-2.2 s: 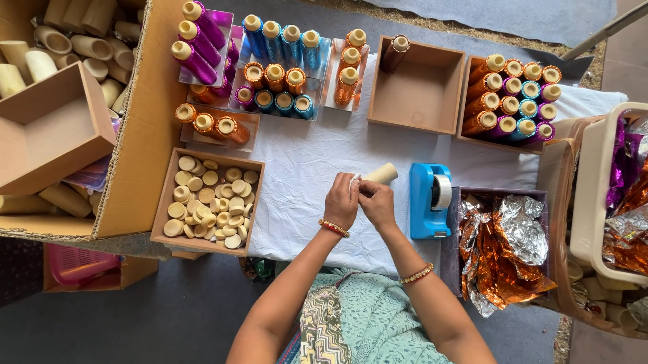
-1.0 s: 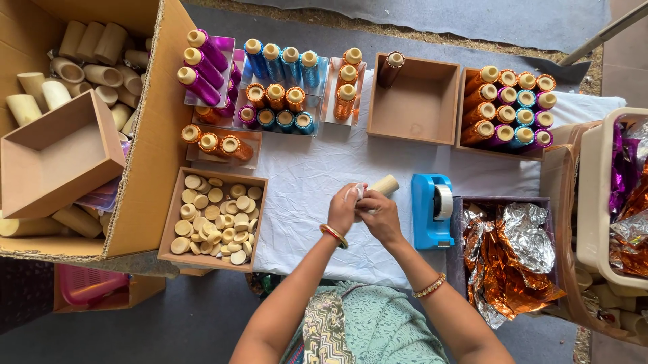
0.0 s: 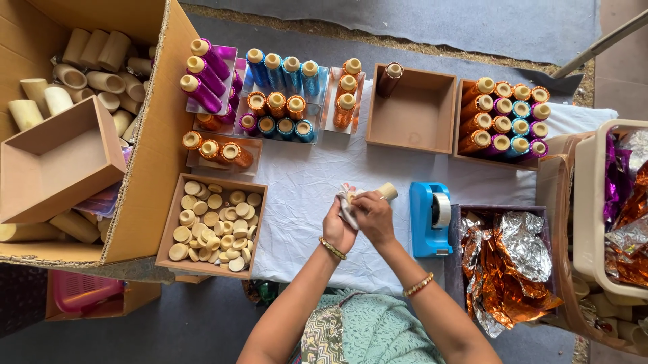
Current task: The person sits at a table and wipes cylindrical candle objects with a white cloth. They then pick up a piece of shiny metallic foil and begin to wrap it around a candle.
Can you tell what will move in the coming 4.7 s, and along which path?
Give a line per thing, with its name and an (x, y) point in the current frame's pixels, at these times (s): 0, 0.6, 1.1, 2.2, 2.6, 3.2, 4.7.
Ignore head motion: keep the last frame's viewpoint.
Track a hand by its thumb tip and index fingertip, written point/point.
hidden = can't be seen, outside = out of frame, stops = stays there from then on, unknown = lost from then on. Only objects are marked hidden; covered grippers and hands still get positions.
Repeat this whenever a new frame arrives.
white cloth: (347, 204) (345, 207) (336, 201) (347, 218) (346, 213) (360, 209) (349, 221)
small round cream cap: hidden hidden (335, 211) (349, 200) (354, 197) hidden hidden
left hand: (334, 196)/(350, 186) (333, 199)/(350, 186) (326, 191)/(343, 180) (339, 196)/(343, 192) (347, 194)/(348, 196) (356, 213)/(359, 210) (355, 211)/(353, 207)
right hand: (349, 207)/(351, 205) (345, 209)/(349, 206) (336, 220)/(342, 216) (348, 205)/(350, 191) (352, 205)/(355, 190) (369, 200)/(359, 201) (365, 201)/(359, 200)

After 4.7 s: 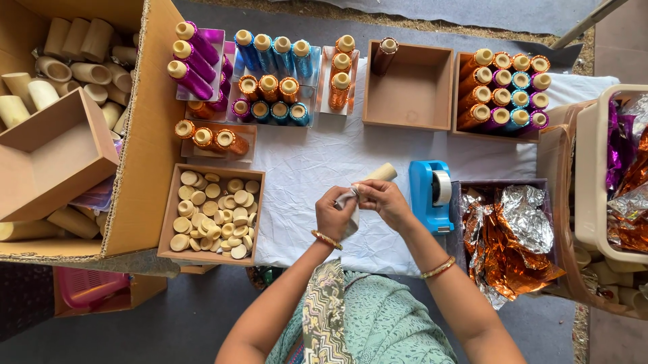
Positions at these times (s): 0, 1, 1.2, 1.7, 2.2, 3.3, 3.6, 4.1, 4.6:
white cloth: (347, 207) (315, 192) (304, 177) stops
cream cylindrical candle tube: (382, 175) (382, 175) (382, 175) (370, 175) (364, 164) (372, 174) stops
orange and silver foil piece: hidden hidden hidden hidden hidden outside (630, 181) outside outside
left hand: (353, 197)/(351, 193) (308, 185)/(309, 186) (295, 172)/(296, 174) (315, 206)/(308, 183) (314, 210)/(309, 183) (321, 203)/(320, 189) (325, 207)/(324, 193) (333, 212)/(334, 197) (335, 214)/(336, 198)
right hand: (363, 186)/(357, 185) (339, 186)/(343, 178) (349, 176)/(349, 167) (364, 174)/(388, 151) (352, 175)/(361, 148) (612, 195)/outside (579, 177)/(585, 185) (585, 194)/(618, 193) outside

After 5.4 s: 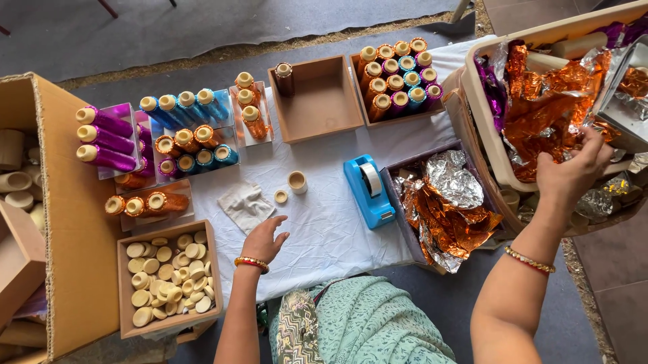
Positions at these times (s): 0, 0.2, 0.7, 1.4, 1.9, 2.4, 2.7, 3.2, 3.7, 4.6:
orange and silver foil piece: (547, 126) (614, 139) stops
large crumpled orange foil sheet: (516, 71) (516, 71) (516, 71) (516, 86) (519, 82) (513, 84) (512, 85) (517, 84) (528, 90) (529, 96)
left hand: (287, 233)/(285, 217) (293, 232)/(291, 216) (292, 238)/(291, 219) (300, 235)/(298, 217) (291, 241)/(289, 223) stops
right hand: (543, 156)/(571, 138) (510, 146)/(519, 124) (504, 174)/(507, 171) (513, 110)/(514, 101) (508, 115)/(513, 116) (514, 109)/(512, 110) (502, 121)/(512, 110) (516, 114)/(513, 116) (535, 112)/(535, 113) (524, 123)/(525, 122)

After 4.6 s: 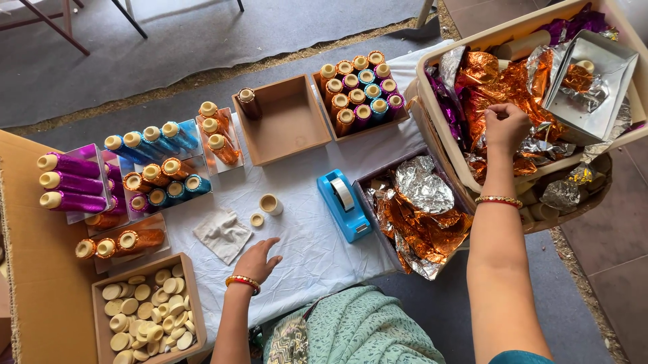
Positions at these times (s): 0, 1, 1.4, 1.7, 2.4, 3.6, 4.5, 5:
large crumpled orange foil sheet: (483, 86) (468, 81) (468, 81) (468, 81) (483, 77) (481, 71) (483, 76) (478, 82)
purple foil sheet: (444, 104) (444, 104) (444, 104) (444, 104) (444, 104) (438, 88) stops
left hand: (280, 258)/(278, 239) (278, 264)/(280, 242) (309, 241)/(314, 217) (403, 167)/(425, 148) (436, 142)/(422, 136) (431, 138)/(431, 131) (439, 135)/(437, 114) (444, 140)/(429, 143)
right hand: (489, 110)/(490, 109) (474, 143)/(485, 128) (470, 135)/(479, 124) (460, 135)/(452, 128) (452, 128)/(472, 120) (448, 122)/(457, 128) (469, 117)/(472, 123) (469, 117)/(477, 124)

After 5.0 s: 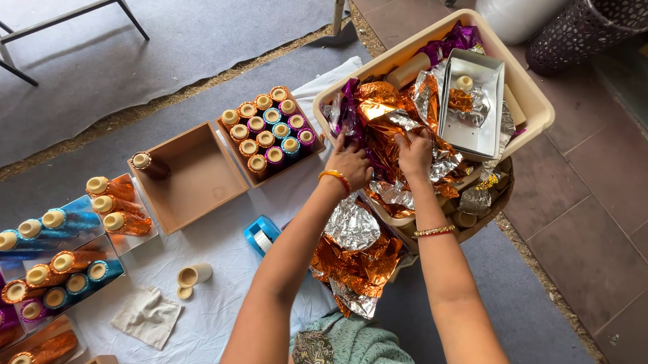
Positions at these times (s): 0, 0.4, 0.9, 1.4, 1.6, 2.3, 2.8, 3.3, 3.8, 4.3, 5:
large crumpled orange foil sheet: (387, 109) (384, 107) (388, 101) (399, 93) (397, 91) (390, 109) (391, 103) (388, 103) stops
purple foil sheet: (349, 116) (348, 114) (333, 107) (331, 108) (329, 108) (345, 123) (358, 132) (357, 124) (339, 127) (336, 126) (330, 117)
left hand: (372, 166)/(360, 169) (371, 165)/(363, 167) (368, 142)/(362, 140) (370, 141)/(365, 138) (365, 143)/(358, 141) (348, 180)/(354, 159) (340, 179)/(353, 171) (354, 150)/(368, 135) (353, 189)/(353, 174) (354, 189)/(351, 176) (389, 170)/(395, 150)
right hand: (395, 134)/(406, 136) (392, 133)/(401, 142) (394, 131)/(402, 142) (398, 133)/(407, 153) (384, 150)/(403, 127) (370, 181)/(380, 166) (394, 149)/(413, 126) (388, 163)/(388, 152) (395, 153)/(396, 132) (391, 156)/(391, 143) (405, 143)/(402, 129)

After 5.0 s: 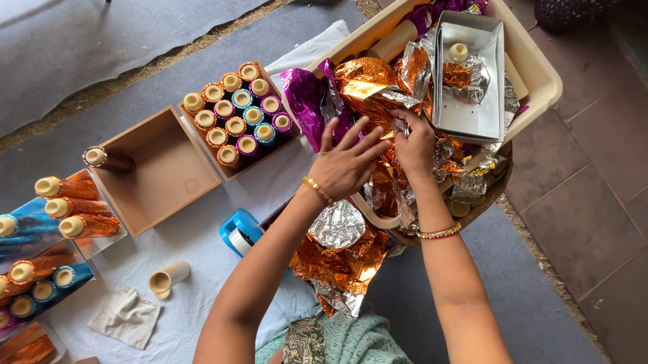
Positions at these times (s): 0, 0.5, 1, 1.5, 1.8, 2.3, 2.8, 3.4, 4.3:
orange and silver foil piece: (388, 190) (388, 190) (388, 190) (388, 190) (388, 190) (388, 190) (388, 190) (388, 190) (373, 189)
large crumpled orange foil sheet: (372, 88) (372, 86) (365, 88) (369, 81) (369, 81) (368, 78) (375, 81) (367, 87) (376, 108)
purple foil sheet: (312, 105) (316, 109) (319, 111) (305, 104) (303, 101) (303, 103) (306, 104) (302, 104) (312, 118)
left hand: (377, 164)/(384, 141) (362, 170)/(349, 173) (360, 168)/(349, 170) (348, 129)/(347, 115) (359, 119)/(344, 110) (357, 115)/(347, 116) (360, 126)/(348, 127) (322, 146)/(312, 145) (348, 205)/(357, 193)
right hand: (397, 128)/(394, 114) (398, 129)/(392, 115) (377, 144)/(383, 118) (381, 137)/(390, 111) (383, 135)/(392, 111) (385, 134)/(395, 110) (388, 134)/(398, 120) (368, 154)/(376, 135) (361, 213)/(373, 209)

